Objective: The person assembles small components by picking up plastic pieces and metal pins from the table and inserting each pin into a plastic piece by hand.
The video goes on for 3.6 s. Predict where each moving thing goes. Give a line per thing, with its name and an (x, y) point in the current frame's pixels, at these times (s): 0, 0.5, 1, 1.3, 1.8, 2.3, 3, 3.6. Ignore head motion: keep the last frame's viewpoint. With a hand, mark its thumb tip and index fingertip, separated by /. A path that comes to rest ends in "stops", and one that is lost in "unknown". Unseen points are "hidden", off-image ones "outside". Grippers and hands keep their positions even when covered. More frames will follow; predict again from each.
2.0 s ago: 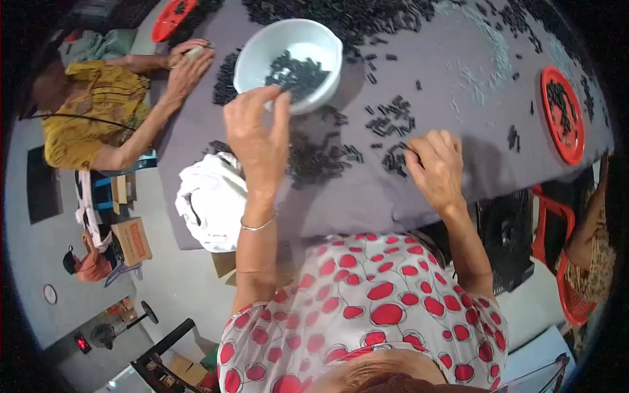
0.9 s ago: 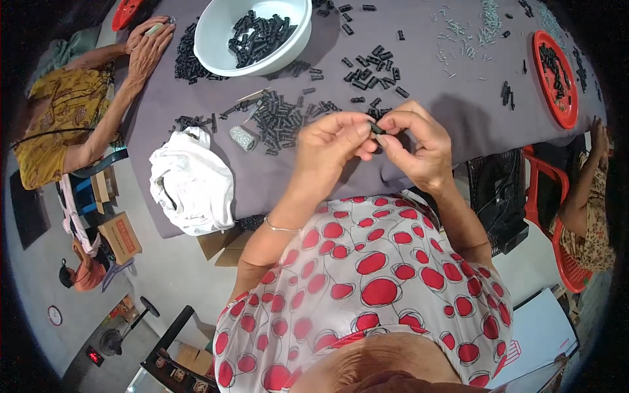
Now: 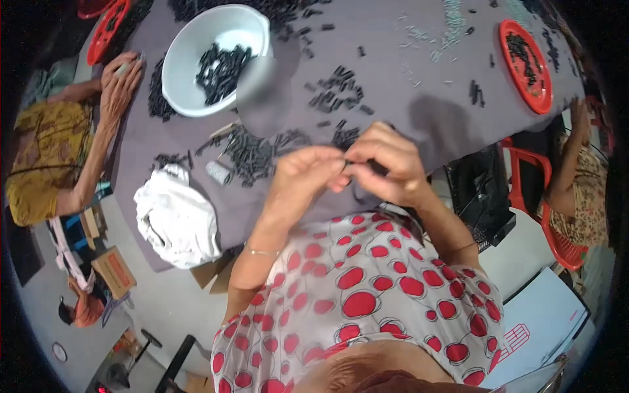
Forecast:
black plastic tube: (349, 162) (347, 167) (349, 165) (347, 162) (344, 158) (345, 152) (339, 155) (335, 157)
small metal pin: hidden hidden hidden (406, 91) (387, 97) (347, 150) (343, 150) (333, 156)
right hand: (355, 167)/(355, 158) (427, 94)/(429, 87) (408, 86)/(411, 83) (401, 92)/(403, 86) (391, 103)/(392, 96) (360, 149)/(355, 142) (356, 157)/(347, 145) (356, 128)/(344, 119)

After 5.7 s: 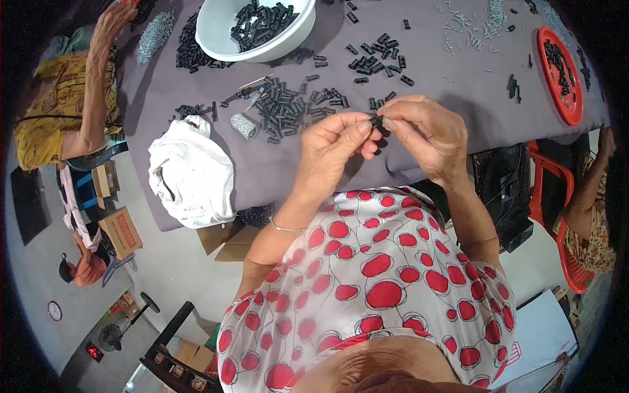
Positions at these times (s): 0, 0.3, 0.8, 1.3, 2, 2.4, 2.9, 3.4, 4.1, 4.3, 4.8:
black plastic tube: (374, 121) (376, 124) (372, 124) (378, 121) (384, 121) (381, 115) (377, 125) (379, 124) (380, 131) (379, 130) (251, 22)
left hand: (361, 125)/(370, 121) (363, 127)/(373, 126) (362, 125)/(373, 124) (363, 123)/(380, 122) (372, 124)/(387, 123) (372, 119)/(378, 120) (365, 118)/(375, 118) (360, 115)/(369, 121) (374, 136)/(378, 137) (373, 135)/(376, 133) (254, 28)/(244, 24)
right hand: (390, 121)/(390, 113) (389, 125)/(390, 118) (383, 128)/(384, 120) (382, 133)/(383, 107) (382, 134)/(388, 109) (379, 132)/(384, 104) (378, 132)/(384, 111) (382, 131)/(388, 113) (427, 101)/(433, 91) (411, 90)/(416, 82) (405, 95)/(409, 85)

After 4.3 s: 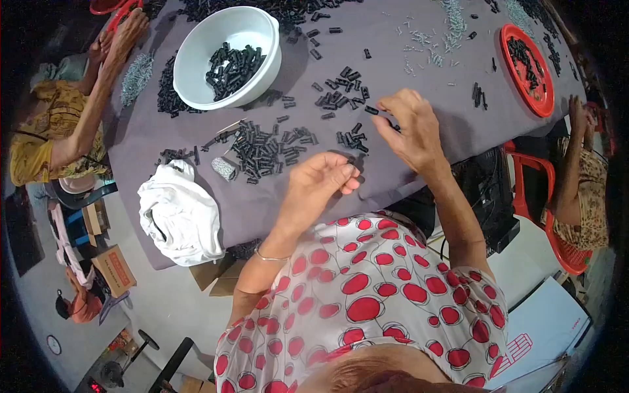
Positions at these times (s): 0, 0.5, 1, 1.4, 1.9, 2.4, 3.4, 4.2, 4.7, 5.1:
black plastic tube: (351, 161) (224, 69) hidden hidden hidden hidden hidden hidden hidden hidden
black plastic tube: (371, 110) (366, 116) (347, 149) (344, 150) (340, 152) (345, 164) (354, 186) (354, 174) (350, 161) (350, 162)
small black plastic plunger: (396, 128) (396, 128) (396, 128) (396, 128) (396, 128) (396, 128) (396, 128) (385, 138) (358, 157) (355, 158)
small metal pin: hidden hidden hidden (411, 102) (383, 128) (349, 161) (352, 185) (353, 174) hidden hidden
left hand: (345, 168)/(348, 165) (228, 75)/(218, 72) (337, 152)/(343, 143) (327, 149)/(336, 146) (340, 159)/(341, 147) (338, 172)/(342, 158) (342, 187)/(351, 180) (344, 176)/(349, 170) (340, 167)/(347, 159) (343, 168)/(347, 158)
right hand: (379, 118)/(382, 110) (373, 124)/(375, 115) (351, 158)/(355, 146) (418, 110)/(422, 104) (403, 122)/(405, 114) (363, 163)/(358, 154) (378, 175)/(375, 164) (393, 143)/(397, 134) (367, 162)/(368, 152) (365, 160)/(366, 151)

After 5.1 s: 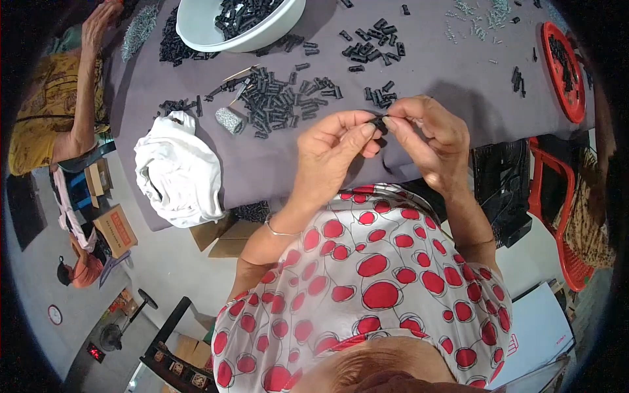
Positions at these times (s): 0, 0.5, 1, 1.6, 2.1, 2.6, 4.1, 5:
black plastic tube: (376, 122) (374, 121) (369, 119) (372, 117) (379, 117) (376, 115) (380, 130) (275, 43)
left hand: (367, 128)/(371, 117) (366, 127)/(372, 118) (364, 123)/(371, 120) (357, 117)/(372, 114) (369, 117)/(380, 116) (367, 119)/(372, 118) (369, 128)/(377, 134) (304, 90)/(307, 81)
right hand: (393, 122)/(395, 112) (389, 123)/(391, 113) (384, 119)/(384, 112) (373, 126)/(380, 101) (378, 126)/(383, 103) (374, 132)/(383, 102) (389, 135)/(389, 97) (398, 108)/(390, 82)

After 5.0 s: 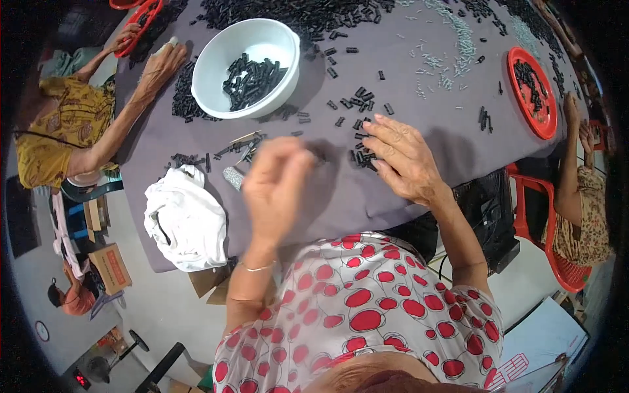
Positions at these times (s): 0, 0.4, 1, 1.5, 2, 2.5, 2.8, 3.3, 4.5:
black plastic tube: (274, 114) (233, 85) hidden hidden hidden hidden hidden hidden hidden
black plastic tube: (388, 109) (388, 109) (388, 109) (385, 108) (369, 154) (367, 171) (363, 179) (373, 185) (354, 181)
left hand: (298, 155)/(300, 147) (230, 89)/(220, 82) (348, 189)/(346, 180) (355, 179)/(354, 167) (352, 170)/(350, 155) (350, 178)/(354, 163) (353, 186)/(353, 168) (364, 207)/(358, 181) (349, 186)/(353, 180)
right hand: (378, 163)/(369, 142) (420, 120)/(421, 111) (415, 101)/(416, 99) (392, 117)/(394, 110) (379, 162)/(380, 151) (374, 180)/(374, 166) (370, 184)/(372, 173) (377, 190)/(376, 181) (414, 152)/(418, 145)

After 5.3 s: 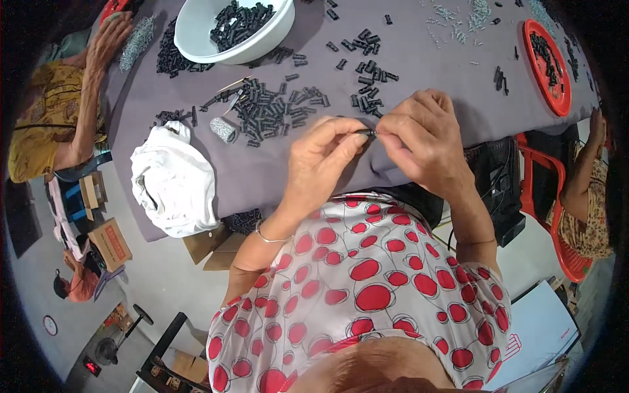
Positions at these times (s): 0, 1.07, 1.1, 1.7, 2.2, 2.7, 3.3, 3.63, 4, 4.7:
black plastic tube: (365, 132) (358, 146) (359, 146) (362, 147) (358, 144) (357, 143) (354, 140) (358, 132) (360, 129) (354, 134)
small black plastic plunger: hidden hidden hidden hidden hidden (386, 88) (384, 104) (378, 115) (370, 125) (363, 131)
small metal pin: (374, 132) (357, 145) (358, 145) (360, 146) (357, 143) (356, 142) (353, 139) (357, 131) hidden hidden
left hand: (359, 141)/(362, 131) (350, 147)/(363, 145) (349, 147)/(363, 145) (350, 147)/(364, 144) (347, 144)/(359, 140) (344, 143)/(357, 140) (343, 142)/(354, 137) (346, 136)/(355, 130) (351, 137)/(356, 127) (352, 142)/(351, 132)
right hand: (385, 139)/(388, 129) (389, 98)/(384, 89) (387, 98)/(382, 90) (386, 100)/(377, 85) (390, 105)/(381, 89) (391, 97)/(385, 86) (394, 100)/(389, 90) (390, 114)/(387, 103) (385, 127)/(383, 115) (374, 134)/(378, 127)

